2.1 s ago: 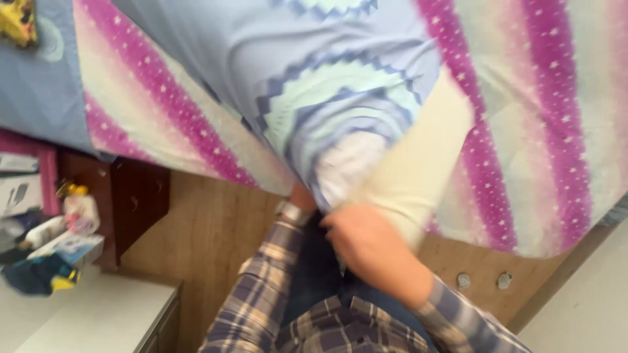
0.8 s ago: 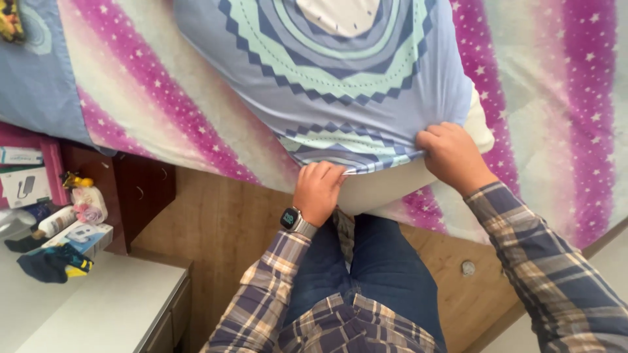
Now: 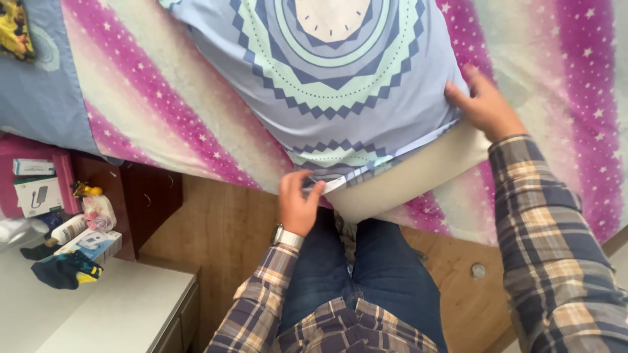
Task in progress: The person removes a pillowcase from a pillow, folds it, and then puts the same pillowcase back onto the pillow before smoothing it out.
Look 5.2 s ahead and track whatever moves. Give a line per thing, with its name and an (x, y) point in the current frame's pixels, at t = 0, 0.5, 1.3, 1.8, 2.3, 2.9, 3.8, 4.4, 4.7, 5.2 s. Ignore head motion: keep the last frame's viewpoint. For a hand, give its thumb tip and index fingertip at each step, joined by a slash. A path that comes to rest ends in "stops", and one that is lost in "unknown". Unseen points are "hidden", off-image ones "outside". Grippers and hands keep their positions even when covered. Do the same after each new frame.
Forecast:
blue mandala-patterned pillowcase: (329, 78) (358, 82) (244, 108) (259, 109) (267, 112) (380, 102) (335, 67) (347, 87) (345, 76) (344, 87)
cream pillow: (407, 176) (537, 262) (317, 213) (318, 233) (334, 220) (423, 270) (347, 174) (369, 203) (361, 206) (405, 197)
left hand: (326, 186)/(311, 172) (342, 179)/(338, 163) (290, 201)/(279, 185) (289, 226)/(293, 217) (252, 203)/(238, 197) (321, 171)/(327, 161) (304, 146)/(293, 123) (327, 205)/(332, 195) (320, 202)/(322, 196) (318, 193)/(288, 172)
right hand: (448, 86)/(465, 62) (403, 199)/(422, 186) (336, 171)/(327, 166) (355, 206)/(350, 202) (363, 149)/(376, 123) (373, 240)/(395, 202) (390, 144)/(382, 135) (398, 177)/(394, 168) (401, 191)/(402, 177) (433, 130)/(434, 120)

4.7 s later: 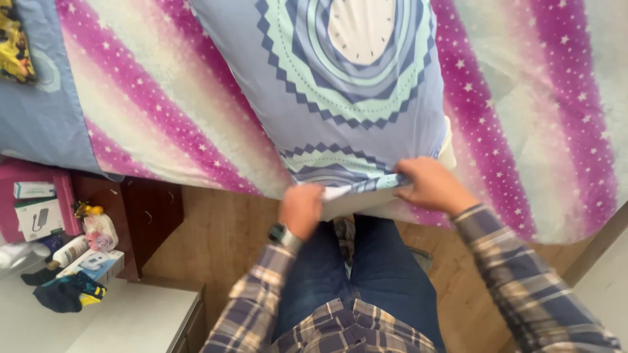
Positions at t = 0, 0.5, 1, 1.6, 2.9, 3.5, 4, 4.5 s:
blue mandala-patterned pillowcase: (339, 78) (338, 89) (333, 69) (308, 79) (331, 96) (345, 104) (303, 83) (279, 85)
cream pillow: (363, 203) (405, 191) (433, 201) (356, 186) (390, 202) (414, 219) (400, 173) (360, 183)
left hand: (322, 202)/(324, 196) (319, 193)/(288, 176) (339, 179)/(339, 163) (307, 188)/(286, 167) (338, 218)/(330, 209) (333, 185)/(312, 172) (304, 192)/(302, 183) (332, 191)/(309, 165)
right hand: (400, 185)/(401, 171) (426, 124)/(426, 115) (362, 254)/(374, 231) (382, 145)/(367, 135) (424, 153)/(436, 136) (434, 173)/(439, 136) (347, 264)/(332, 233) (377, 133)/(375, 130)

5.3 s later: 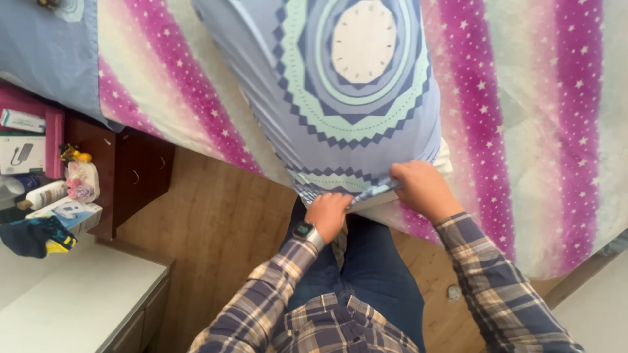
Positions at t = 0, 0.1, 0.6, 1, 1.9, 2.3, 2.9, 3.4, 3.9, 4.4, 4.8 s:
blue mandala-patterned pillowcase: (339, 88) (341, 81) (346, 97) (358, 97) (336, 70) (337, 75) (341, 82) (352, 102) (360, 99) (305, 94) (285, 123)
cream pillow: (378, 199) (373, 200) (400, 199) (403, 217) (347, 183) (359, 179) (362, 189) (398, 205) (398, 220) (412, 211) (361, 225)
left hand: (344, 203)/(348, 199) (341, 199)/(347, 193) (328, 216)/(324, 205) (327, 179)/(315, 164) (304, 183)/(286, 158) (326, 174)/(326, 171) (328, 194)/(324, 193) (316, 210)/(312, 207) (316, 174)/(296, 153) (305, 193)/(307, 187) (295, 217)/(281, 209)
right hand: (400, 185)/(400, 180) (400, 190)/(401, 186) (438, 150)/(455, 138) (433, 161)/(441, 140) (383, 152)/(383, 133) (395, 157)/(396, 147) (387, 171)/(390, 173) (414, 169)/(421, 162) (420, 174)/(427, 151) (361, 270)/(363, 235) (403, 181)/(395, 168)

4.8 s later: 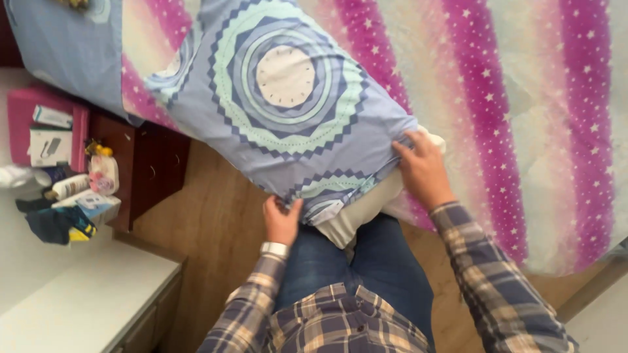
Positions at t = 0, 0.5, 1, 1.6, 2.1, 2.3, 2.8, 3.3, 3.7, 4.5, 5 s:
blue mandala-patterned pillowcase: (289, 108) (336, 131) (539, 264) hidden hidden hidden outside outside hidden outside outside
cream pillow: (363, 208) (451, 221) (428, 281) (360, 309) (375, 279) (460, 304) hidden outside outside hidden outside
left hand: (299, 202)/(286, 195) (360, 246)/(360, 240) (380, 252)/(385, 237) (250, 250)/(257, 239) (236, 211)/(232, 204) (160, 186)/(181, 210) unknown
right hand: (404, 161)/(395, 147) (437, 243)/(442, 236) (510, 259)/(512, 252) (483, 327)/(486, 317) (511, 345)/(494, 323) outside outside outside outside unknown

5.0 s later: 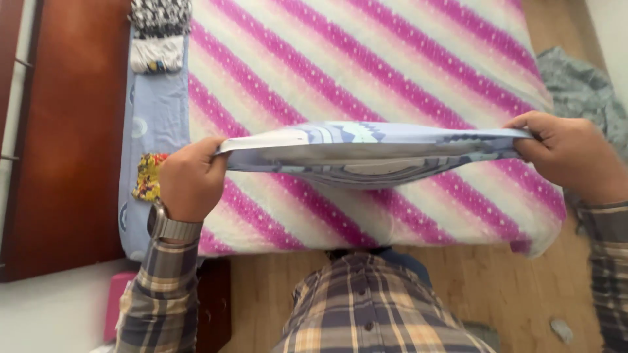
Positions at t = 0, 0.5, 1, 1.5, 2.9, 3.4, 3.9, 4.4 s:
blue mandala-patterned pillowcase: (368, 157) (373, 188) (359, 158) (317, 106) (156, 170) (158, 169) (142, 172) (142, 172)
left hand: (224, 148)/(223, 141) (244, 150)/(249, 150) (294, 158)/(290, 156) (248, 193)/(254, 197) (112, 235)/(121, 251) (124, 232)/(119, 240) (153, 253)/(156, 251) (161, 322)/(162, 322)
right hand: (515, 138)/(508, 126) (536, 144)/(520, 141) (424, 146)/(416, 145) (381, 141)/(372, 128) (210, 219)/(224, 217) (225, 237)/(238, 235) (10, 231)/(27, 241) outside

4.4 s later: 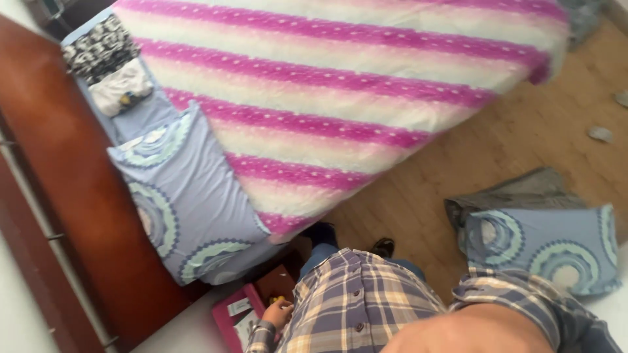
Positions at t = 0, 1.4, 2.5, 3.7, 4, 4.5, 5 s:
pillow in blue mandala-patterned case: (542, 248) (542, 248) (542, 248) (605, 219) (590, 193) (455, 156) (424, 107)
left hand: (295, 303)/(294, 304) (415, 141)/(413, 141) (538, 214)/(531, 203) outside outside (505, 144)/(519, 145) (417, 97)/(429, 100)
right hand: outside (494, 328)/(486, 329) (499, 297)/(484, 295) outside outside outside (532, 57)/(552, 23)

